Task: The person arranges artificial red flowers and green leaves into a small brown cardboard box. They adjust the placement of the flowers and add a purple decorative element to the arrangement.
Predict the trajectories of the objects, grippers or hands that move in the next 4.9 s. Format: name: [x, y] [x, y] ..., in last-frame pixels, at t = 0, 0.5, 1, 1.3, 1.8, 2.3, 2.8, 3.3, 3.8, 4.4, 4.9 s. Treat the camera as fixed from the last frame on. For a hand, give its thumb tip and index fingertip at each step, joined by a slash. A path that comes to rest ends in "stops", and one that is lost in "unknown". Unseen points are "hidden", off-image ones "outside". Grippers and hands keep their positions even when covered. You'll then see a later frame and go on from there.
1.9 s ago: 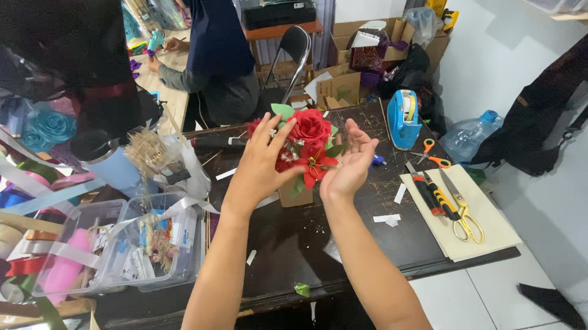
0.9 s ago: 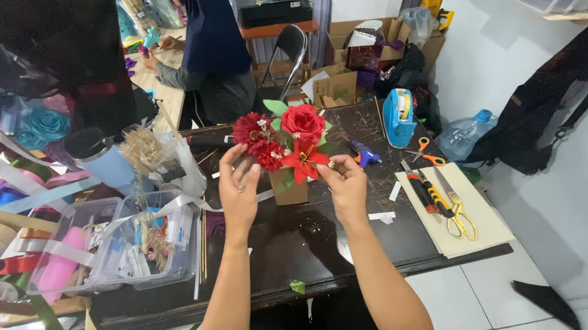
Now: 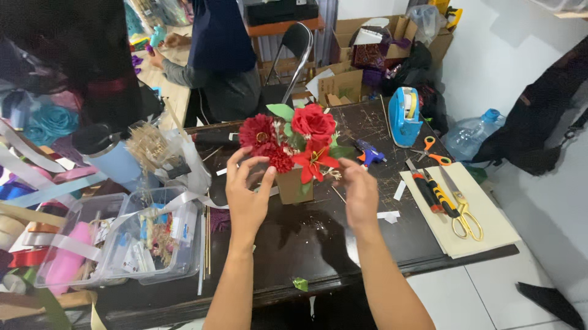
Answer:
left hand: [274, 168]/[266, 160] [295, 152]/[294, 147] [298, 151]/[297, 145] [302, 159]/[294, 151] [269, 195]/[272, 200] [315, 185]/[304, 180] [306, 175]/[305, 180] [309, 172]/[310, 176] [306, 178]/[308, 181] [295, 192]/[285, 189] [275, 179]/[269, 179]
right hand: [348, 167]/[337, 161] [315, 151]/[331, 142] [321, 161]/[331, 151] [331, 153]/[334, 147] [327, 161]/[332, 155] [316, 166]/[325, 161] [320, 167]/[329, 160] [317, 168]/[327, 160] [329, 158]/[332, 157] [333, 161]/[337, 158] [328, 173]/[333, 170]

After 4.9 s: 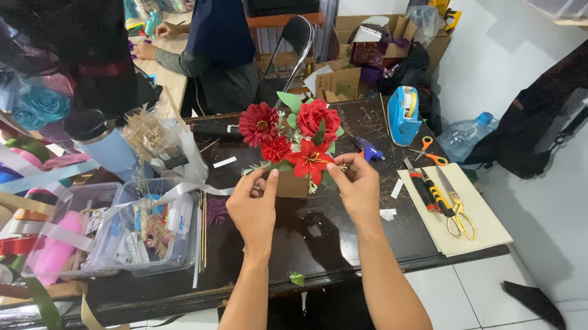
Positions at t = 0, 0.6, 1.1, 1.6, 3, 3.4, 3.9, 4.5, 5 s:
left hand: [275, 172]/[268, 173] [251, 171]/[249, 171] [256, 124]/[248, 117] [245, 127]/[246, 122] [255, 126]/[248, 117] [246, 124]/[244, 118] [259, 147]/[259, 143] [269, 154]/[267, 151] [290, 159]/[286, 155]
right hand: [328, 168]/[333, 165] [349, 155]/[347, 155] [331, 125]/[334, 119] [328, 127]/[331, 122] [371, 112]/[323, 119] [375, 113]/[327, 120] [335, 161]/[340, 146] [336, 156]/[334, 154] [308, 169]/[314, 154]

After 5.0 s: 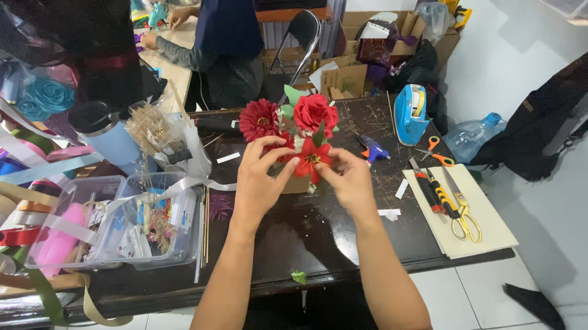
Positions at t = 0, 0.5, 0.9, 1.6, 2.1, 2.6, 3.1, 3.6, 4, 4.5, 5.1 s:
left hand: [297, 159]/[293, 154] [294, 162]/[291, 152] [296, 167]/[288, 158] [290, 153]/[287, 150] [260, 149]/[256, 139] [274, 163]/[267, 156] [272, 149]/[269, 146] [279, 154]/[270, 148] [259, 150]/[253, 146] [265, 154]/[271, 150] [197, 186]/[246, 162]
right hand: [314, 169]/[320, 153] [323, 160]/[333, 149] [333, 166]/[336, 155] [327, 172]/[329, 164] [342, 159]/[347, 149] [315, 171]/[320, 161] [318, 169]/[324, 162] [330, 161]/[332, 159] [321, 164]/[330, 156] [307, 162]/[305, 154] [386, 156]/[363, 152]

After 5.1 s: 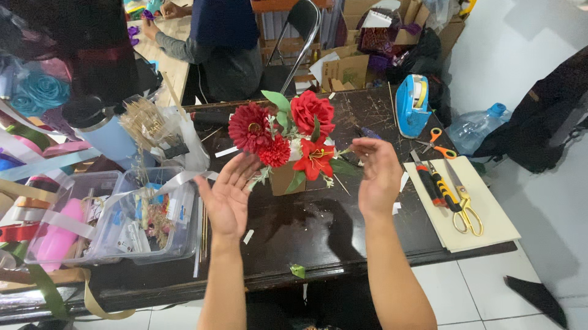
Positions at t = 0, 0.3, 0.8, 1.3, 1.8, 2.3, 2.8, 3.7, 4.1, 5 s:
red flower arrangement in brown cardboard box: [288, 147] [288, 147] [288, 147] [289, 144] [290, 171] [297, 174] stops
purple fern sprig: [215, 200] [215, 200] [215, 200] [215, 200] [215, 200] [215, 200] [250, 210] [233, 213] [234, 206] [284, 171]
wooden skewer: hidden hidden hidden hidden [204, 215] [204, 215] [234, 220] [222, 212] stops
wooden skewer: hidden hidden hidden hidden [200, 217] [200, 217] [229, 209] [218, 206] [218, 213] [214, 222]
left hand: [193, 178]/[243, 153] [213, 196]/[249, 159] [190, 220]/[224, 180] [260, 176]/[269, 167] [279, 208]/[273, 193] [240, 204]/[226, 197] [246, 211]/[240, 204] [217, 209]/[216, 209] [218, 211]/[216, 214] [282, 160]/[282, 155]
right hand: [384, 145]/[361, 142] [394, 141]/[355, 130] [419, 164]/[380, 146] [309, 177]/[318, 164] [311, 199]/[315, 183] [326, 197]/[322, 192] [288, 208]/[291, 200] [237, 203]/[237, 194] [244, 197]/[247, 195] [282, 159]/[282, 152]

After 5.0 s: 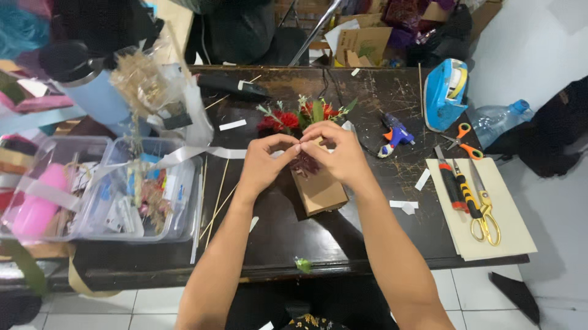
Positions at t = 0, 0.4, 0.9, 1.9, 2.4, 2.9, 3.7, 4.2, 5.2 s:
purple fern sprig: [304, 162] [303, 163] [308, 160] [324, 150] [369, 173] [358, 180] stops
wooden skewer: [223, 204] [223, 204] [223, 204] [223, 204] [223, 204] [223, 204] [271, 152] [300, 144] [306, 147]
left hand: [300, 148]/[301, 142] [304, 151]/[304, 146] [300, 146]/[297, 140] [308, 154]/[299, 137] [306, 157]/[301, 143] [307, 166]/[303, 152] [268, 148]/[270, 150] [293, 154]/[293, 150] [305, 150]/[304, 148]
right hand: [302, 147]/[302, 140] [304, 149]/[308, 148] [343, 162]/[342, 162] [312, 153]/[313, 150] [359, 159]/[357, 160] [347, 146]/[348, 144] [310, 157]/[309, 154] [319, 147]/[315, 146] [312, 144]/[315, 148]

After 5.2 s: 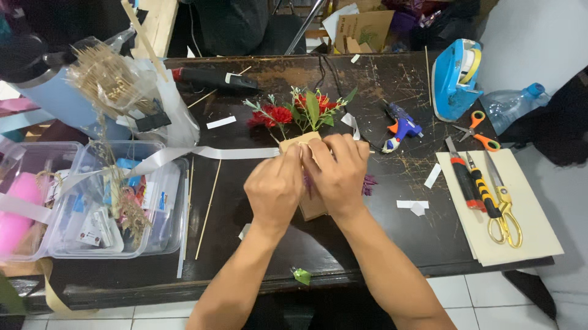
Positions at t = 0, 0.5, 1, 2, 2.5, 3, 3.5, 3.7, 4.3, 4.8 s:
single purple leaf: [308, 182] [308, 182] [308, 182] [291, 163] [281, 140] [277, 143] [276, 141] [282, 136] [310, 123] [310, 124]
wooden skewer: [299, 146] [283, 153] [282, 164] [260, 150] [271, 152] [271, 155] [270, 155] [272, 155] [303, 151] [301, 150]
short broken skewer piece: hidden [351, 159] [358, 164] [372, 173] stops
left hand: [299, 149]/[298, 147] [285, 150]/[289, 145] [281, 144]/[286, 140] [268, 150]/[272, 158] [300, 146]/[297, 143] [298, 149]/[295, 151] [295, 150]/[293, 150] [294, 147]/[295, 143] [307, 154]/[305, 145] [302, 149]/[299, 145]
right hand: [307, 142]/[310, 146] [336, 146]/[337, 145] [321, 162]/[314, 156] [308, 169]/[311, 167] [305, 148]/[307, 148] [300, 149]/[302, 147] [299, 153]/[302, 152] [301, 158]/[305, 158] [313, 142]/[314, 140] [310, 144]/[310, 141]

